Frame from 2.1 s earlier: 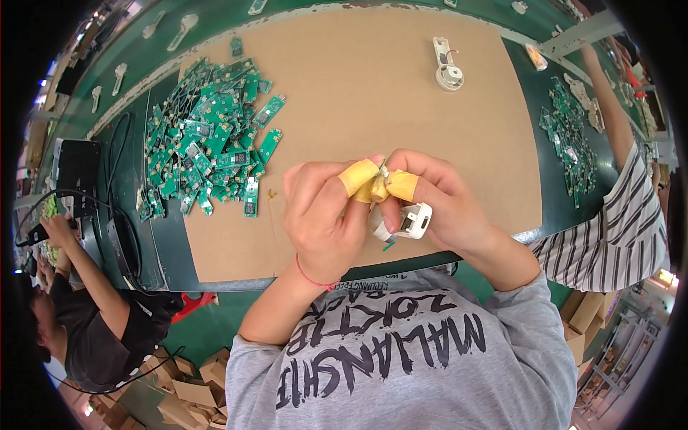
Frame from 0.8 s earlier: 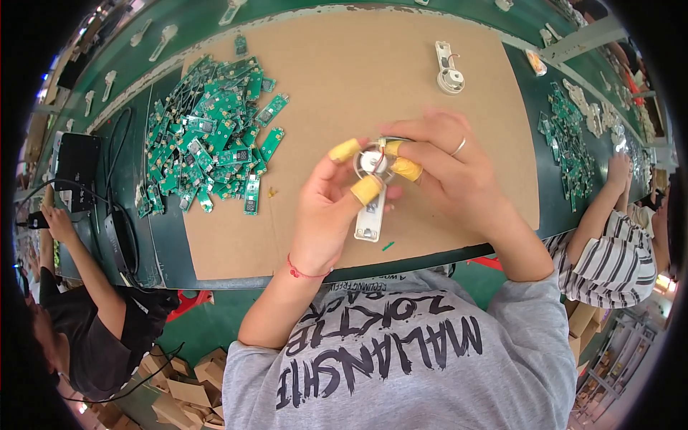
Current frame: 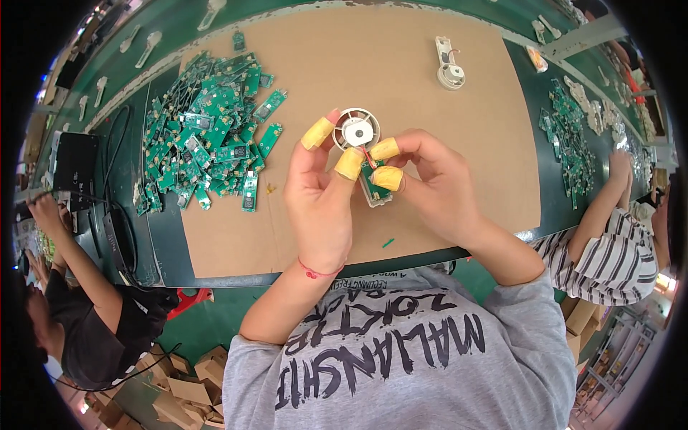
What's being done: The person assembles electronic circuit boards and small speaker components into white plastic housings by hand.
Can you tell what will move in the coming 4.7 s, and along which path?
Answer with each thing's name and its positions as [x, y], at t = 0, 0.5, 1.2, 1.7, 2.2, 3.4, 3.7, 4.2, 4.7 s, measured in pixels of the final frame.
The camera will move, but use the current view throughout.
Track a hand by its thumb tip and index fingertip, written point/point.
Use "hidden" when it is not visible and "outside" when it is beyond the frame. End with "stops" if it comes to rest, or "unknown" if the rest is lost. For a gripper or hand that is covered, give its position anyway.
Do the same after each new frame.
white plastic housing with round head: [363, 154] [363, 154] [357, 151] [356, 148] [348, 134] outside stops
green circuit board: [375, 181] [373, 178] [369, 177] [365, 171] [358, 154] outside stops
white plastic housing with round head: hidden hidden hidden hidden outside [515, 12] outside [404, 190] [409, 173]
green circuit board: [270, 105] [270, 105] [270, 105] [270, 105] [270, 105] [270, 105] [270, 105] [274, 104] [311, 117]
left hand: [356, 153]/[333, 116] [343, 148]/[331, 113] [337, 144]/[328, 111] [336, 145]/[324, 111] [337, 143]/[299, 104] [308, 154]/[310, 137] [322, 152]/[326, 138] [275, 140]/[278, 121] [309, 124]/[297, 88]
right hand: [382, 175]/[379, 151] [382, 170]/[378, 146] [380, 168]/[374, 145] [374, 166]/[377, 140] [359, 140]/[355, 157] [512, 17]/[517, 11] [481, 11]/outside [408, 188]/[391, 176] [397, 199]/[391, 190]

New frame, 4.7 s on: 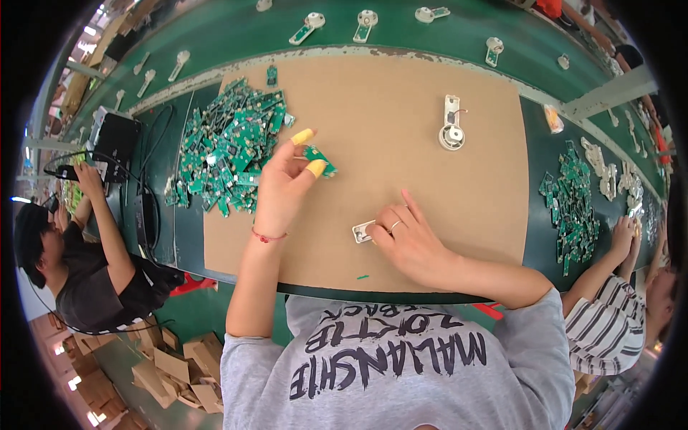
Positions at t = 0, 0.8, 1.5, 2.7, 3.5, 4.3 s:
white plastic housing with round head: [375, 229] [349, 251] [358, 243] [359, 274] [365, 283] [369, 283]
green circuit board: [319, 161] [343, 231] hidden [342, 227] [349, 232] [350, 231]
left hand: [318, 165]/[313, 132] [347, 235]/[355, 223] unknown
right hand: [384, 241]/[379, 233] [374, 241]/[370, 233] [385, 240]/[382, 234] [374, 239]/[365, 238] [371, 226]/[355, 253] [373, 235]/[356, 259]

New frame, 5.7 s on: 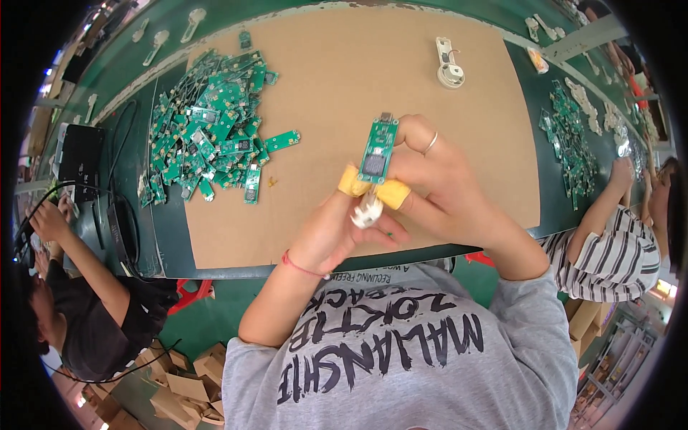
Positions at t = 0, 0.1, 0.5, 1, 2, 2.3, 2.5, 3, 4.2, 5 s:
white plastic housing with round head: [368, 210] [388, 226] [360, 192] [335, 168] [359, 177] [361, 168] [362, 166] [362, 161] [355, 136] [355, 164]
green circuit board: [377, 150] [370, 164] [377, 179] [366, 191] [398, 151] [380, 189] [377, 188] [374, 185] [371, 157] [363, 181]
left hand: [359, 176]/[377, 160] [365, 176]/[394, 173] [358, 174]/[357, 144] [323, 154]/[322, 133] [366, 175]/[348, 127] [362, 168]/[341, 116] [361, 166]/[339, 114] [358, 156]/[339, 110] [359, 163]/[353, 151] [337, 123]/[352, 105]
right hand: [390, 187]/[379, 180] [385, 197]/[375, 186] [397, 166]/[396, 143] [405, 184]/[385, 159] [411, 164]/[395, 140] [394, 184]/[378, 159] [391, 180]/[381, 155] [389, 181]/[380, 156] [374, 175]/[373, 158] [366, 165]/[349, 185]

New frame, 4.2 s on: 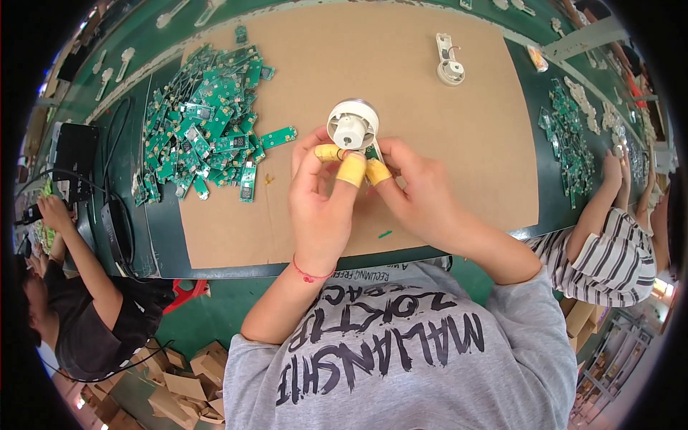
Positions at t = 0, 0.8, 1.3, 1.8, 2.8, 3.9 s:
white plastic housing with round head: [355, 134] [355, 163] [359, 163] [343, 39] outside outside
green circuit board: [371, 156] [363, 181] [363, 179] [352, 58] outside outside
white plastic housing with round head: hidden hidden hidden outside outside [356, 185]
left hand: [357, 161]/[351, 149] [335, 120]/[350, 102] [330, 119]/[350, 105] [300, 127]/[288, 92] [316, 153]/[309, 120] [336, 180]/[340, 149]
right hand: [372, 174]/[371, 156] [364, 164]/[346, 184] [360, 168]/[351, 184] [348, 53]/[340, 70] outside [382, 192]/[377, 179]

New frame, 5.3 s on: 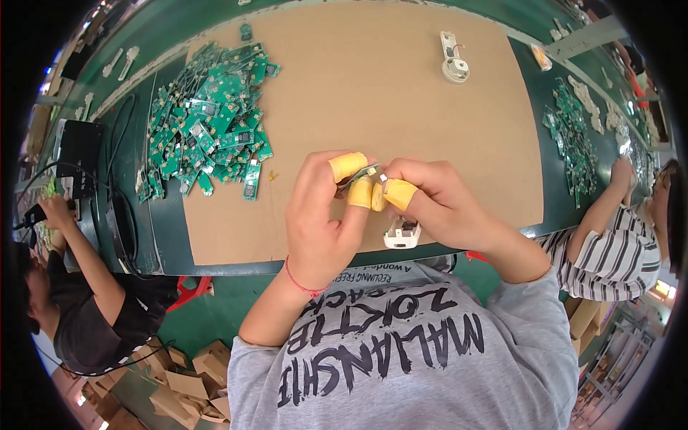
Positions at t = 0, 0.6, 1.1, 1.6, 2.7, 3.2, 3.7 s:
white plastic housing with round head: [402, 229] [384, 223] [381, 227] [385, 223] [371, 210] [376, 229] [344, 179]
green circuit board: [358, 176] [374, 179] [371, 181] [366, 188] [341, 178] [344, 188] [381, 165]
left hand: [359, 185]/[364, 159] [357, 197]/[356, 186] [355, 199]/[358, 178] [349, 202]/[358, 173] [344, 182]/[325, 160] [367, 187]/[392, 184] [354, 176]/[324, 124]
right hand: [393, 201]/[386, 201] [384, 202]/[393, 183] [382, 203]/[393, 189] [386, 203]/[380, 182] [364, 192]/[357, 177] [376, 198]/[360, 185] [395, 176]/[385, 151]

